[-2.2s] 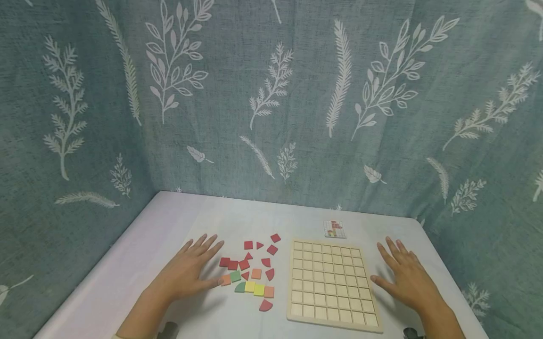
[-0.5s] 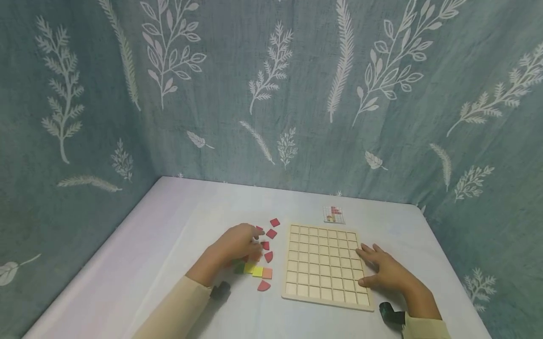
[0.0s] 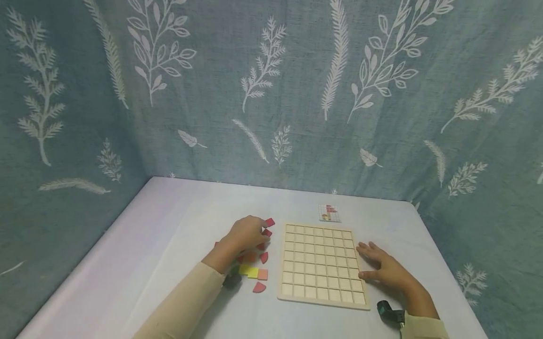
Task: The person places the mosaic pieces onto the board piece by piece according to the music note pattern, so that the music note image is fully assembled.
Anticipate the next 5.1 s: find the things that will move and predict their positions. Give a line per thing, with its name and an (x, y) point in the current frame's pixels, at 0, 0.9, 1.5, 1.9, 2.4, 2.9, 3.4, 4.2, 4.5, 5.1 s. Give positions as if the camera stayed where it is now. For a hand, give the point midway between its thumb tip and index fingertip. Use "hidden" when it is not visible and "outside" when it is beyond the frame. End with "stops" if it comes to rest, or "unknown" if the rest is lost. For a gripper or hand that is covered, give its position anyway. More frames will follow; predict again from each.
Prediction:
red square tile: (267, 233) (277, 226) (302, 229) (310, 229) (316, 230) stops
left hand: (261, 236) (273, 230) (297, 231) (305, 231) (309, 232) (309, 232) (307, 231) (269, 223) (257, 224) (243, 239)

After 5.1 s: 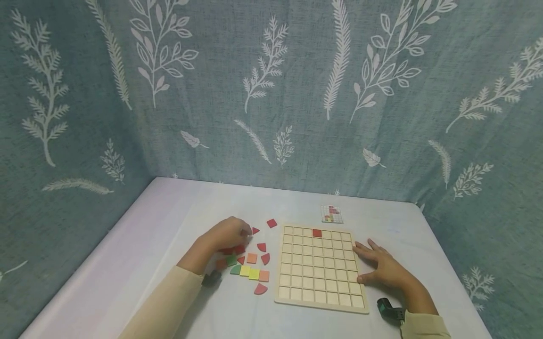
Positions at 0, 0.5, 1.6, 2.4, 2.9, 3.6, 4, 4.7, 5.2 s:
red triangle tile: hidden (244, 235) (297, 227) hidden hidden hidden (328, 234) stops
left hand: (245, 240) (242, 242) (295, 232) (320, 233) (323, 234) (322, 234) (320, 235) (317, 233) (301, 226)

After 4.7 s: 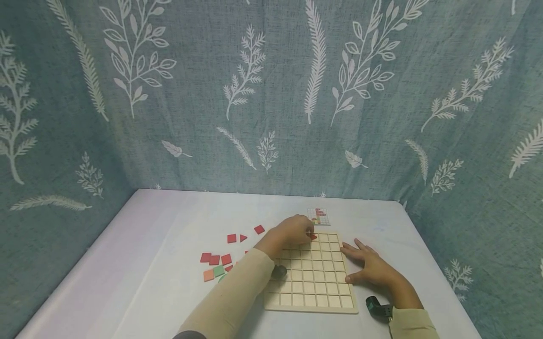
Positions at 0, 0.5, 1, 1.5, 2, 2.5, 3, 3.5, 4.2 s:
red square tile: (232, 238) (232, 238) hidden hidden hidden (231, 234) (235, 234) (251, 228) (286, 237)
left hand: (304, 236) (288, 230) (260, 232) (246, 231) (232, 237) (228, 237) (230, 240) (247, 232) (282, 239)

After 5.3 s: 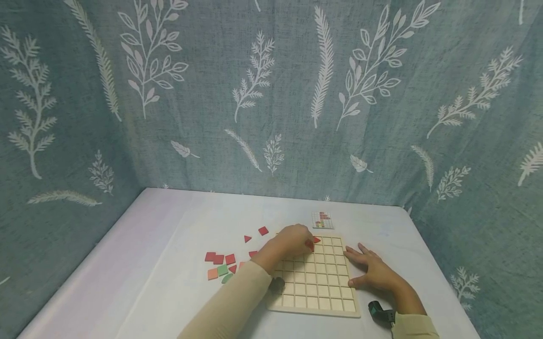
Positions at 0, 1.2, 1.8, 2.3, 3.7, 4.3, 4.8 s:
red square tile: (263, 231) (263, 231) (264, 229) (265, 228) (296, 233) (312, 240) (321, 245)
left hand: (304, 250) (293, 244) (272, 231) (259, 229) (292, 236) (308, 244) (315, 249)

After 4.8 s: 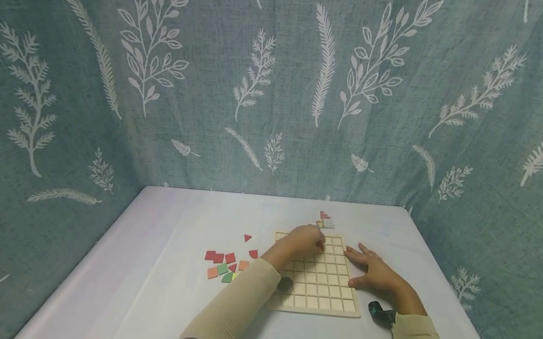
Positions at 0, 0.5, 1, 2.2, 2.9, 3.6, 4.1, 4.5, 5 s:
red triangle tile: (247, 237) (247, 237) (247, 237) (247, 237) (247, 236) (247, 234) (257, 233) (269, 232) (284, 232)
left hand: (315, 248) (315, 251) (313, 251) (283, 238) (257, 231) (243, 238) (252, 235) (264, 234) (280, 236)

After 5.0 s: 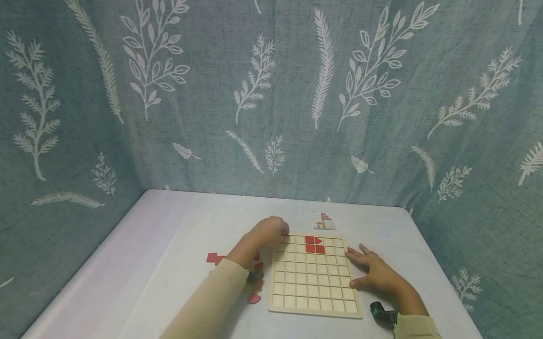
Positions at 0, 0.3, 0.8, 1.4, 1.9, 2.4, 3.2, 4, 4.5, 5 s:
red triangle tile: (285, 234) (294, 236) (306, 239) (328, 247) stops
left hand: (281, 237) (290, 240) (302, 244) (322, 250) (325, 251) (323, 252) (319, 248) (287, 247) (269, 248) (246, 253)

